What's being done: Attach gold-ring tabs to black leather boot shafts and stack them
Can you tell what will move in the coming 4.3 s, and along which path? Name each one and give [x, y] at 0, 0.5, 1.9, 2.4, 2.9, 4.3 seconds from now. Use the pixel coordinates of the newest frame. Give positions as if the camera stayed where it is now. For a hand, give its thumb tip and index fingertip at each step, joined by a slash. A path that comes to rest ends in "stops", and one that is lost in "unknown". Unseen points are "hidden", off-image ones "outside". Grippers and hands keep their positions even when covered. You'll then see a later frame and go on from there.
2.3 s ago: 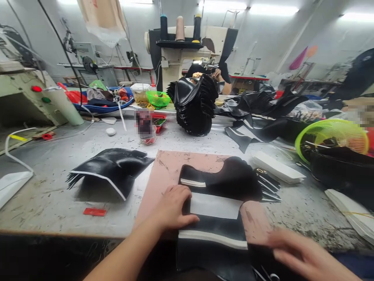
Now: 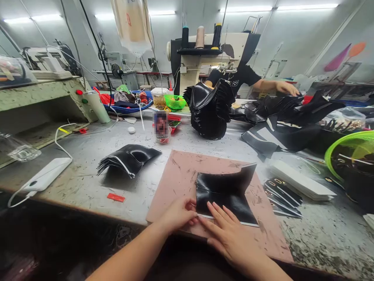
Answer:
left hand: [199, 214]/[200, 206] [200, 209]/[200, 203] [200, 213]/[202, 202] [200, 209]/[198, 189] unknown
right hand: [209, 236]/[199, 216] [204, 211]/[200, 214] [205, 211]/[202, 217] [255, 204]/[256, 204] outside [301, 222]/[292, 213]

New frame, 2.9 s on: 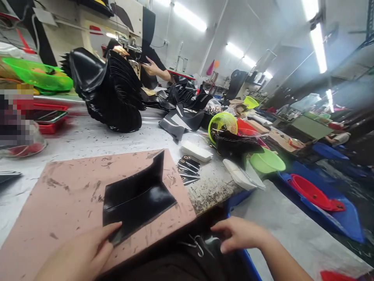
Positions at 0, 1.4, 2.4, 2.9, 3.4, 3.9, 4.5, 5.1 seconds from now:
black tab with gold ring: hidden [188, 208] [167, 252] [173, 245] [187, 241] [175, 254] [163, 208] [162, 211]
right hand: [222, 244]/[215, 234] [192, 206]/[186, 202] [160, 250]/[157, 247] [176, 240]/[169, 243] [189, 230]/[187, 235] [205, 264]/[193, 249] [197, 195]/[193, 196] [195, 202]/[191, 202]

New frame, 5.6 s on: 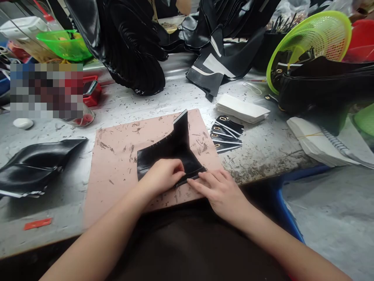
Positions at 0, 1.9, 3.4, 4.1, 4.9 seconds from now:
left hand: [183, 172]/[182, 176] [141, 255]/[143, 249] [134, 218]/[139, 217] [136, 211]/[140, 213] [145, 209]/[143, 213]

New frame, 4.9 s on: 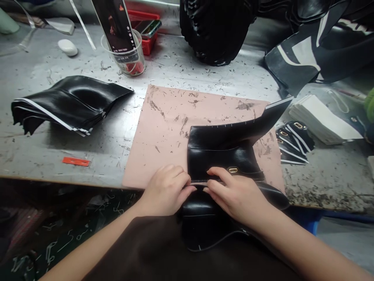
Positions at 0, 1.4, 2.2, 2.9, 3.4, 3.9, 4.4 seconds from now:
curved black leather panel: [217, 216] [220, 220] [227, 223] [224, 219] [223, 220] [223, 224] [220, 219]
left hand: [192, 185]/[187, 187] [180, 228]/[183, 221] [191, 217]/[196, 209] [189, 225]/[192, 226] [191, 249]/[191, 247] [187, 220]/[187, 204] [184, 190]/[187, 194]

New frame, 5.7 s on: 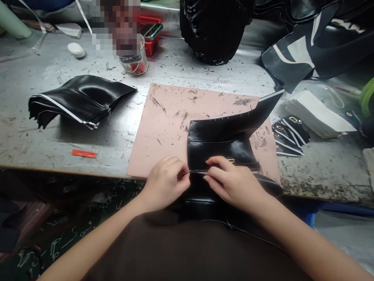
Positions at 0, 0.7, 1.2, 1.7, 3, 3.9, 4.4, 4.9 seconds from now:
curved black leather panel: [217, 202] [219, 200] [218, 199] [219, 200] [220, 196] [226, 194] [229, 194] [231, 192]
left hand: [184, 173]/[185, 178] [181, 170]/[184, 174] [179, 190]/[190, 185] [177, 191]/[189, 184] [189, 182]/[194, 176] [201, 189]/[213, 177] [211, 189]/[215, 182] [225, 171]/[238, 166]
right hand: [208, 176]/[210, 177] [205, 171]/[208, 173] [205, 172]/[208, 173] [204, 172]/[208, 174] [220, 171]/[225, 175] [242, 168]/[243, 172] [244, 166]/[248, 170] [257, 163]/[254, 169]

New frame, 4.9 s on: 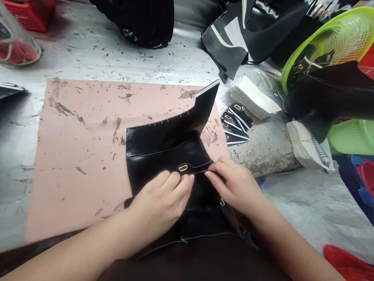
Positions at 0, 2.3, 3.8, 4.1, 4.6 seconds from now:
glossy black pointed leather panel: [168, 148] [171, 125] [174, 120] stops
curved black leather panel: [190, 215] [175, 204] [172, 200] stops
white reinforcement strip: hidden hidden [173, 156] [184, 154] [161, 160]
left hand: [179, 192]/[193, 180] [183, 219]/[184, 180] [153, 157]/[148, 143] [168, 170]/[176, 155] [139, 183]/[150, 169]

